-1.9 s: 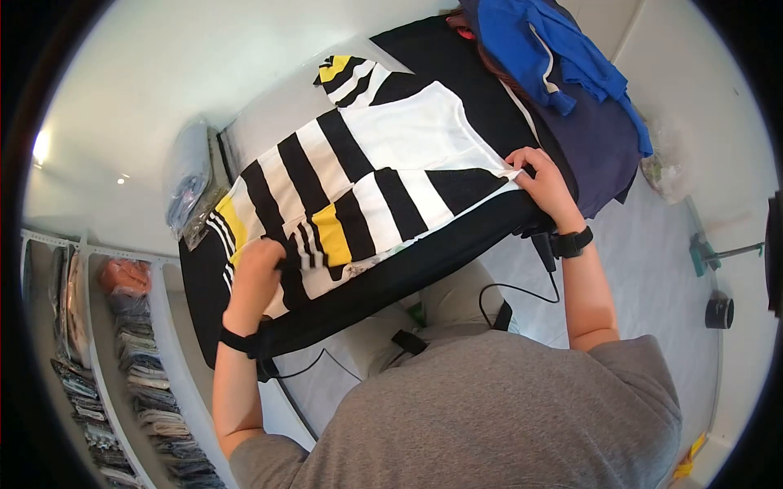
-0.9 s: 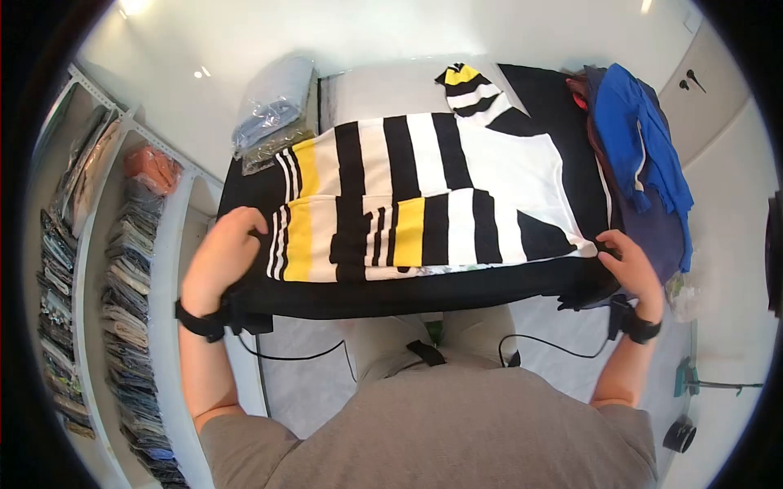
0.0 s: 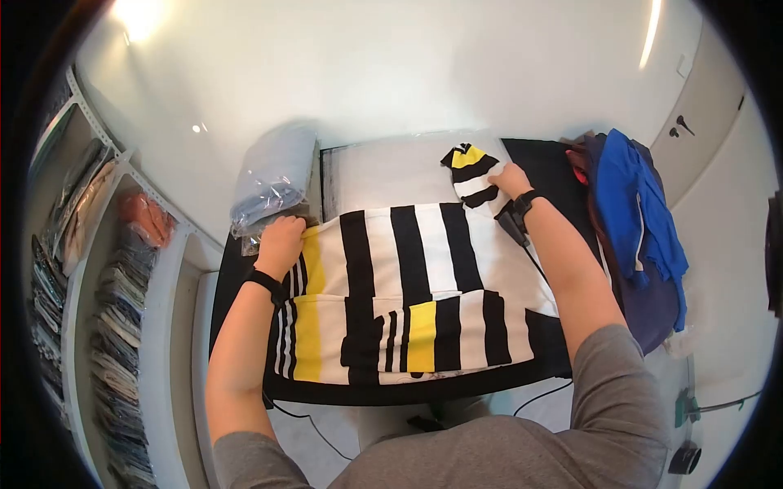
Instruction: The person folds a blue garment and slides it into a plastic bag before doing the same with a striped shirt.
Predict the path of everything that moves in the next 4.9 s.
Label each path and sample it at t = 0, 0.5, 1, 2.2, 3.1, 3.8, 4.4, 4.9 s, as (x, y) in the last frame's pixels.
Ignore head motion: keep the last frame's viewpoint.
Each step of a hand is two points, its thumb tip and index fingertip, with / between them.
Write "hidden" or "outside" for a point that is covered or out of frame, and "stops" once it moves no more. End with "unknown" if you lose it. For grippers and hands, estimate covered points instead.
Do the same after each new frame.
black, white and yellow striped shirt with floral print: (404, 287) (413, 281) (425, 317) (474, 308) (461, 315) (462, 316) (466, 318) (451, 318)
left hand: (300, 239)/(301, 229) (280, 226)/(278, 228) (272, 318)/(279, 303) (482, 314)/(504, 294) (450, 365)/(463, 356) (423, 371)/(445, 357) (377, 344)/(379, 325) (344, 285)/(340, 285)
right hand: (488, 176)/(503, 174) (528, 147)/(520, 154) (550, 303)/(543, 300) (565, 259)/(557, 249) (568, 261)/(560, 247) (566, 262)/(565, 257) (563, 269)/(561, 265) (560, 263)/(561, 263)

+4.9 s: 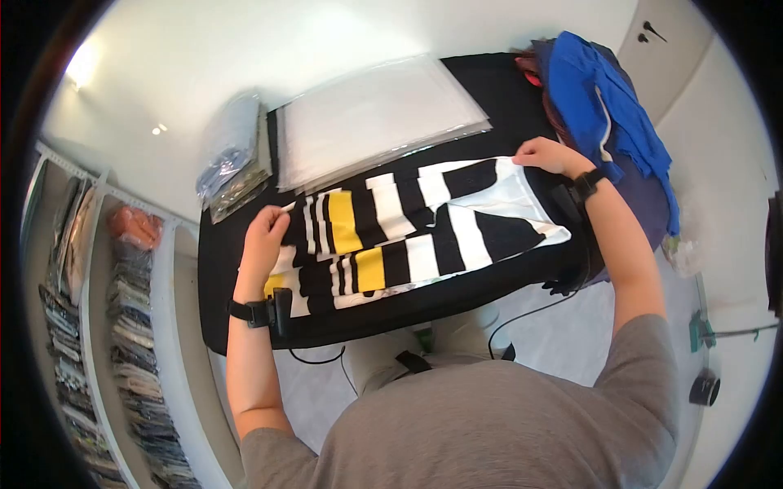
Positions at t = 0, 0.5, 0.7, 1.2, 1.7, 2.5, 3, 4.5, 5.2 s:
black, white and yellow striped shirt with floral print: (404, 235) (393, 235) (391, 236) (392, 235) (382, 241) (376, 241) (382, 238) (387, 228) (369, 242)
left hand: (286, 219)/(285, 220) (296, 215)/(286, 217) (304, 217)/(295, 212) (290, 228)/(287, 218) (288, 253)/(290, 240) (438, 262)/(436, 232) (439, 266)/(435, 238) (424, 260)/(429, 247) (289, 252)/(274, 241)
right hand: (515, 162)/(519, 164) (513, 161)/(520, 164) (513, 162)/(519, 163) (512, 162)/(520, 164) (450, 219)/(442, 203) (461, 173)/(461, 167) (451, 160)/(454, 159) (508, 159)/(507, 158) (425, 244)/(422, 206)

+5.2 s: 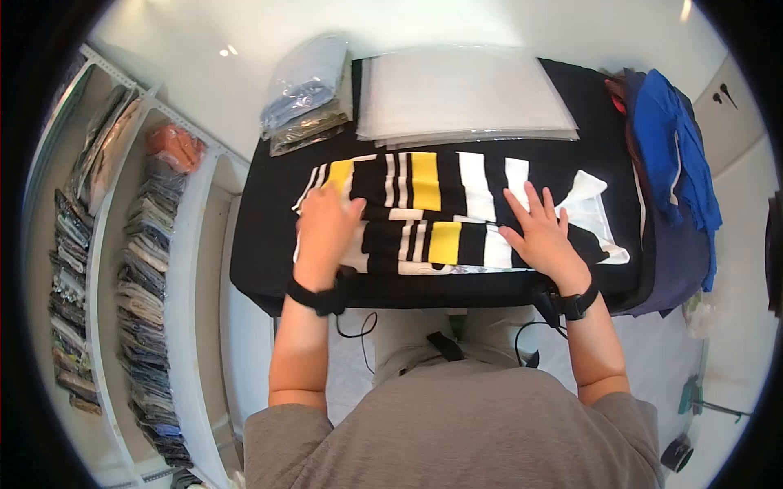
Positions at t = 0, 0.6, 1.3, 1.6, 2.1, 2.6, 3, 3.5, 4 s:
black, white and yellow striped shirt with floral print: (447, 214) (452, 211) (457, 210) (499, 221) (497, 214) (498, 216) (483, 223) (520, 217) (517, 215)
left hand: (363, 202)/(348, 188) (326, 200)/(319, 200) (329, 169)/(346, 161) (476, 191)/(471, 174) (414, 244)/(406, 209) (424, 194)/(422, 199) (418, 201)/(446, 195) (555, 187)/(551, 181) (522, 271)/(535, 233)
right hand: (503, 232)/(508, 193) (432, 258)/(433, 218) (443, 257)/(444, 220) (525, 181)/(494, 188) (502, 192)/(505, 171) (474, 261)/(493, 223) (468, 271)/(473, 227) (519, 260)/(503, 242) (555, 268)/(537, 266)

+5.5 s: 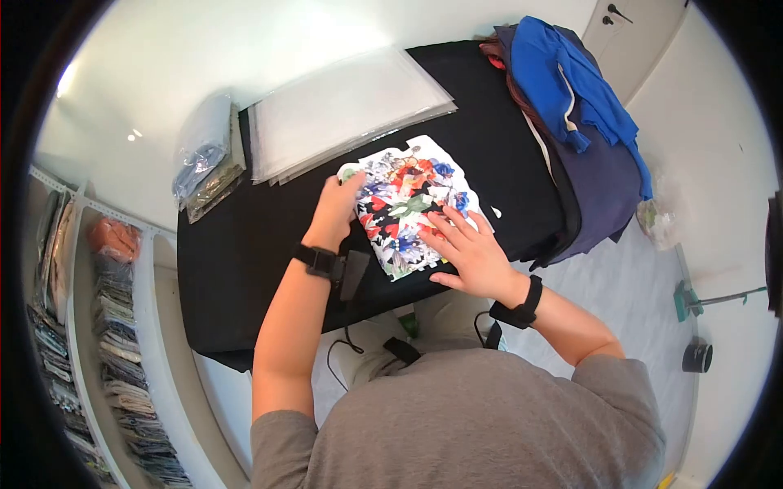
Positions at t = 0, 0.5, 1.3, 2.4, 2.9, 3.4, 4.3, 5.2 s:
black, white and yellow striped shirt with floral print: (412, 204) (413, 206) (412, 200) (402, 183) (387, 192) (372, 229) (456, 194) (500, 186)
left hand: (360, 175)/(357, 176) (409, 283)/(403, 236) (377, 258)/(399, 233) (369, 188)/(365, 186) (347, 175)/(350, 181) (335, 239)/(348, 238) (298, 164)/(294, 158) (304, 162)/(298, 164)
right hand: (435, 277)/(424, 231) (469, 227)/(479, 198) (490, 232)/(475, 212) (423, 173)/(412, 165) (400, 185)/(398, 180) (387, 226)/(380, 222) (469, 219)/(459, 204) (517, 206)/(503, 196)

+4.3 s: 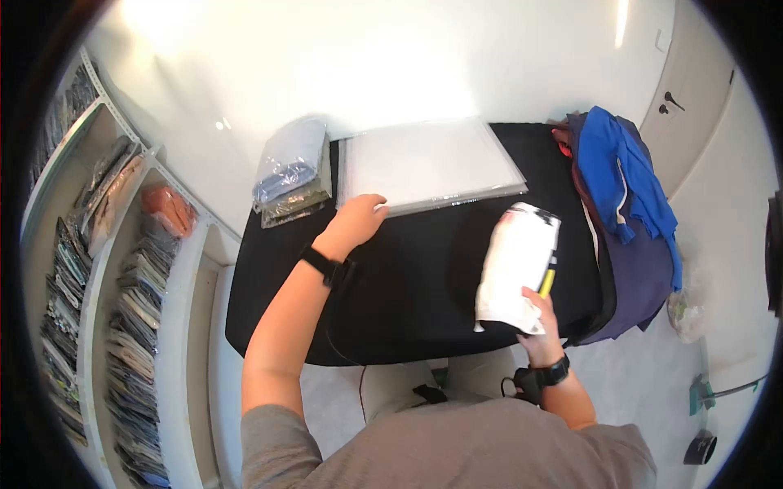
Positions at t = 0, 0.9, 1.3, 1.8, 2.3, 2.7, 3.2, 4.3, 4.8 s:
black, white and yellow striped shirt with floral print: (517, 267) (554, 266) (587, 271) (602, 285) (603, 293) (590, 295) (512, 323) (486, 209) (480, 233)
clear plastic bag: (431, 165) (430, 164) (448, 200) (470, 242) (470, 245) (466, 245) (469, 247) (499, 240) (476, 242)
left hand: (389, 209)/(384, 203) (389, 208)/(383, 209) (475, 248)/(474, 234) (473, 326)/(468, 296) (462, 334)/(473, 308) (462, 328)/(467, 299) (439, 288)/(462, 266) (491, 309)/(529, 274) (465, 319)/(493, 288)
right hand: (525, 290)/(518, 276) (563, 285)/(553, 276) (588, 291)/(585, 277) (603, 304)/(603, 287) (602, 315)/(604, 292) (589, 318)/(591, 295) (526, 348)/(525, 323) (495, 233)/(502, 215) (467, 288)/(460, 259)

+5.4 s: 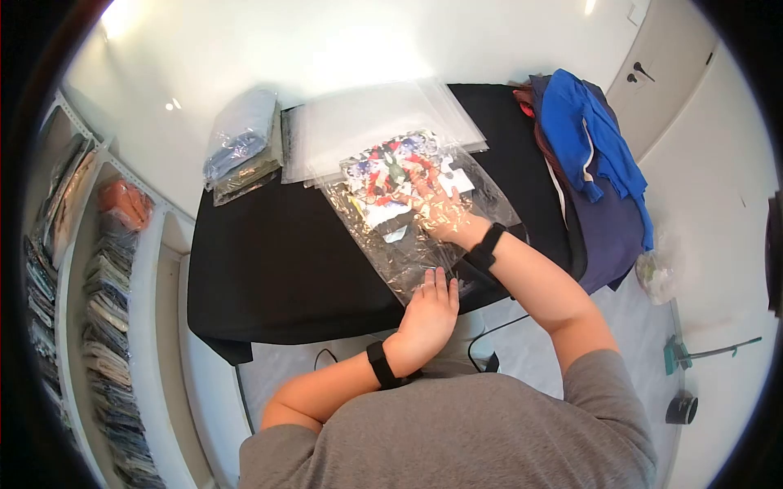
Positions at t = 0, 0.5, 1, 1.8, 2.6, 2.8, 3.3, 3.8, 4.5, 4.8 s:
black, white and yellow striped shirt with floral print: (401, 177) (389, 169) (389, 169) (390, 207) (387, 208) (388, 215) (386, 220) stops
clear plastic bag: (416, 205) (413, 204) (401, 233) (400, 259) (389, 218) (391, 214) (391, 223) stops
left hand: (443, 309)/(449, 279) (437, 315)/(441, 284) (304, 249)/(310, 269) (322, 306)/(334, 278) (309, 244)/(320, 268) (311, 240)/(314, 269) (317, 248)/(314, 273) (328, 244)/(319, 226) unknown
right hand: (418, 218)/(396, 195) (412, 216)/(397, 185) (481, 206)/(481, 219) (488, 269)/(478, 245) (476, 225)/(474, 240) (475, 220)/(475, 242) (473, 236)/(478, 239) (395, 250)/(393, 225) (408, 247)/(394, 221) (412, 244)/(397, 218)

